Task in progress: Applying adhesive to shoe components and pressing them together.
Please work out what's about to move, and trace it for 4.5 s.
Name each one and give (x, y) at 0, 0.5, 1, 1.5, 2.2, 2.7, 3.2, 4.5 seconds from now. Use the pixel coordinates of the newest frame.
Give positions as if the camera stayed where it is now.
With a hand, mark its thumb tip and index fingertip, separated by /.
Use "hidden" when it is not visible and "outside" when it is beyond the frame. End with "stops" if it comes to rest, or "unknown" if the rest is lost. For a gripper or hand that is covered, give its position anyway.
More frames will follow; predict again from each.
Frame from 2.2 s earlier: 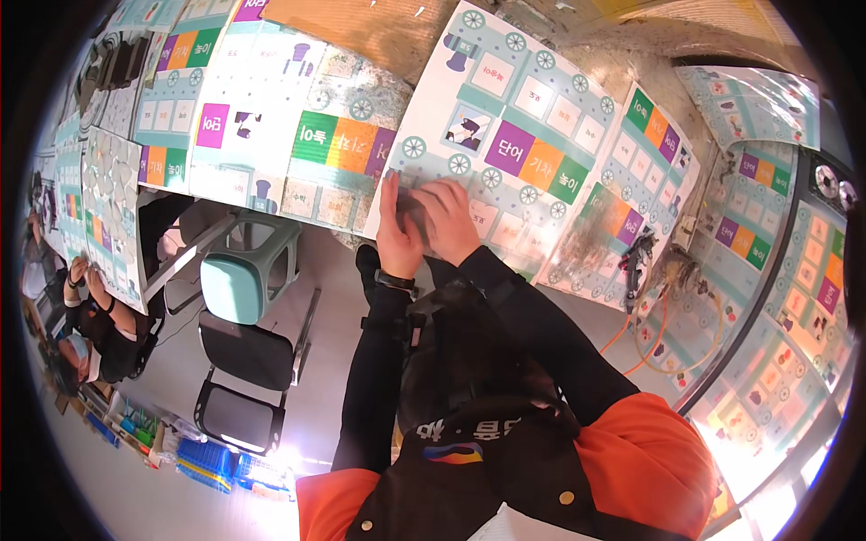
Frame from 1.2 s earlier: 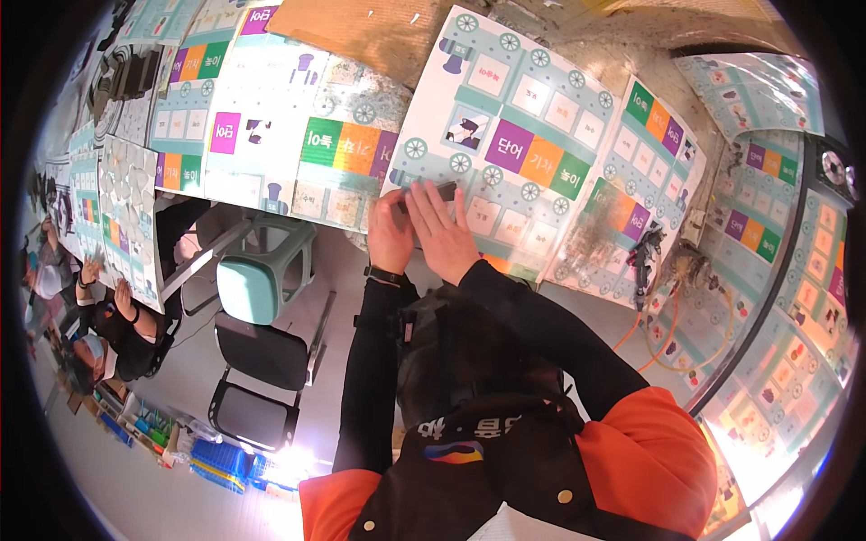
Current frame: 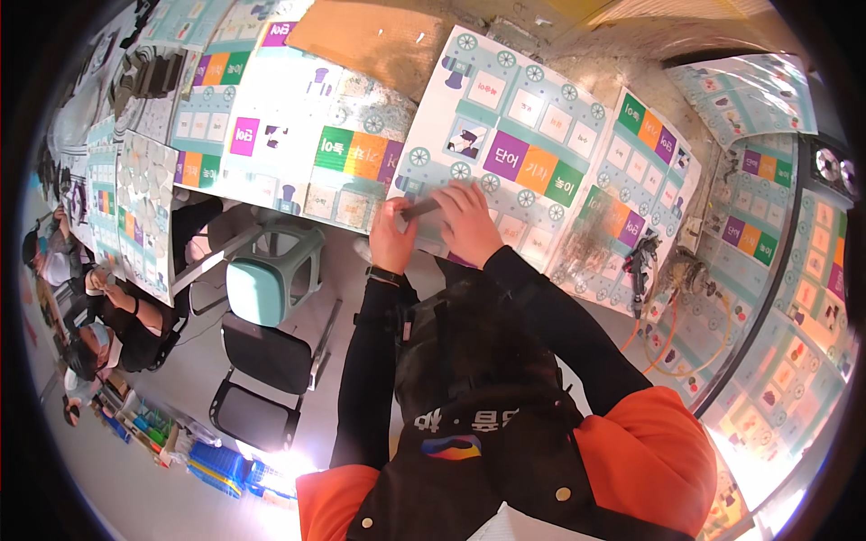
olive-brown shoe strip: (425, 206) (395, 261) (369, 361) (422, 362) (556, 319) (555, 338) (558, 303) (575, 227)
left hand: (413, 216)/(405, 205) (382, 276)/(367, 257) (361, 372)/(349, 358) (413, 361)/(403, 351) (552, 326)/(547, 315) (547, 342)/(544, 327) (552, 310)/(542, 299) (555, 246)/(557, 233)
right hand: (445, 225)/(437, 195) (409, 280)/(416, 259) (388, 372)/(389, 349) (434, 386)/(443, 361) (563, 346)/(561, 328) (571, 355)/(565, 346) (561, 324)/(565, 304) (576, 233)/(581, 235)

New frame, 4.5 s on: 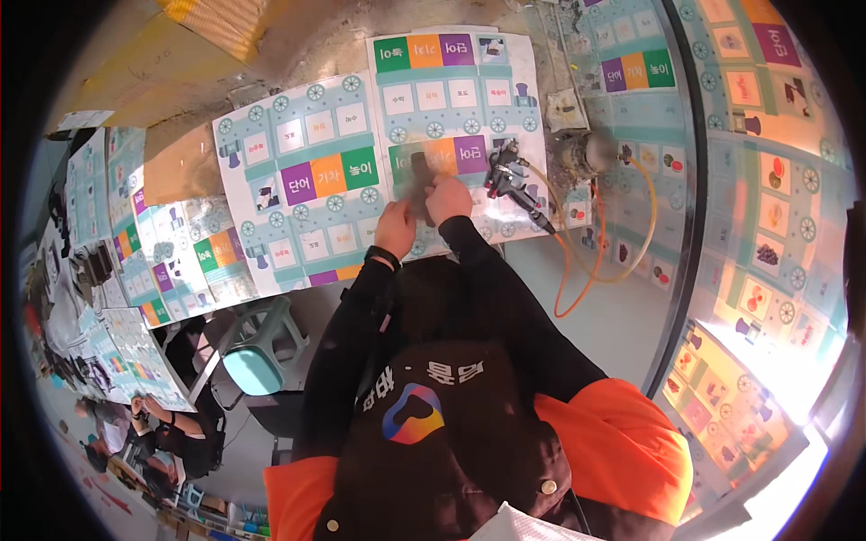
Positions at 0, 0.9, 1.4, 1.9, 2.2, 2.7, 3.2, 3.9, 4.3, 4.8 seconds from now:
left hand: (411, 216)/(410, 203) (420, 212)/(414, 188) (384, 216)/(382, 197) (380, 215)/(379, 197) (391, 209)/(390, 190) (414, 195)/(411, 169) (410, 199)/(408, 178) (410, 218)/(413, 197) stops
right hand: (427, 191)/(437, 189) (432, 194)/(438, 181) (415, 217)/(425, 180) (412, 191)/(420, 156) (426, 182)/(436, 154) (437, 192)/(431, 168) (447, 193)/(440, 168) (441, 194)/(437, 186) (438, 188)/(434, 183) (437, 186)/(433, 182)

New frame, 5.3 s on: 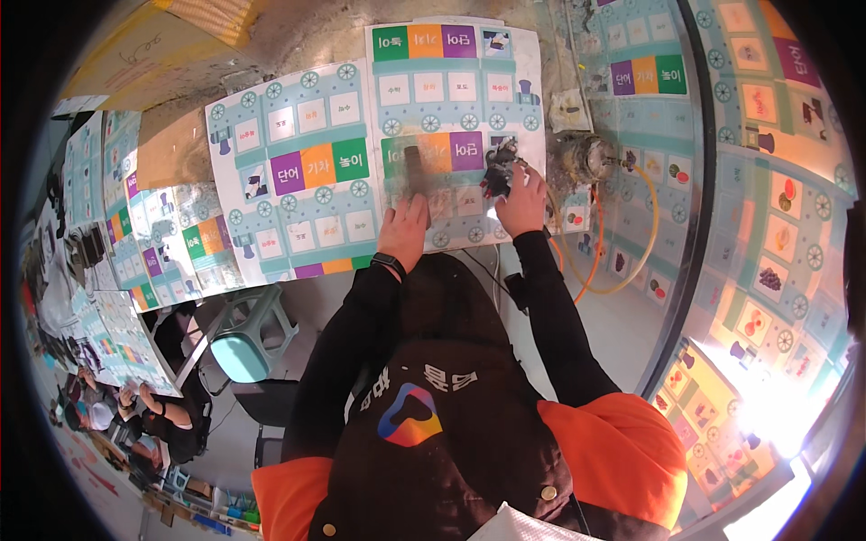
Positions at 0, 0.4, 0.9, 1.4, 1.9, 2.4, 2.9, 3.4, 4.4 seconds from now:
black adhesive spray gun with hoses: (503, 174) (508, 169) (453, 179) (456, 174) (447, 165) (448, 188) (454, 169) (520, 172) (514, 182)
left hand: (418, 225)/(424, 201) (420, 233)/(420, 205) (422, 232)/(425, 202) (423, 229)/(424, 202) (424, 229)/(424, 201) (422, 229)/(420, 199) (422, 230)/(422, 200) (376, 228)/(371, 207) (357, 361)/(355, 354)
right hand: (504, 195)/(514, 165) (511, 192)/(513, 164) (465, 200)/(457, 180) (468, 192)/(459, 177) (461, 186)/(452, 167) (461, 215)/(454, 198) (465, 196)/(459, 175) (520, 189)/(526, 170) (413, 186)/(422, 182)

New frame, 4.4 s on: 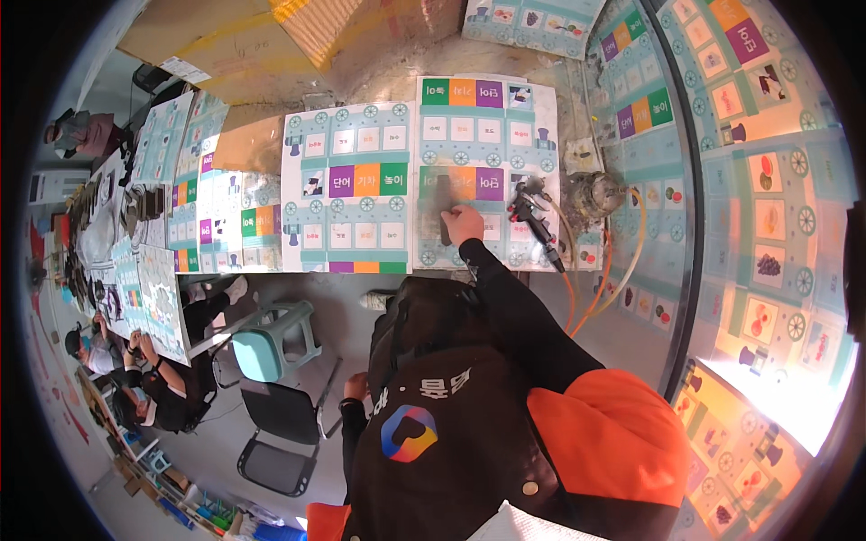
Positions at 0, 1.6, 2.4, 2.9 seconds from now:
olive-brown shoe strip: (445, 208) (244, 193) (154, 168) (167, 172)
left hand: (367, 378)/(367, 371) (330, 399)/(330, 397) (295, 401)/(297, 402) (287, 406)/(293, 403)
right hand: (444, 215)/(453, 213) (243, 196)/(253, 185) (151, 171)/(157, 164) (168, 174)/(170, 166)

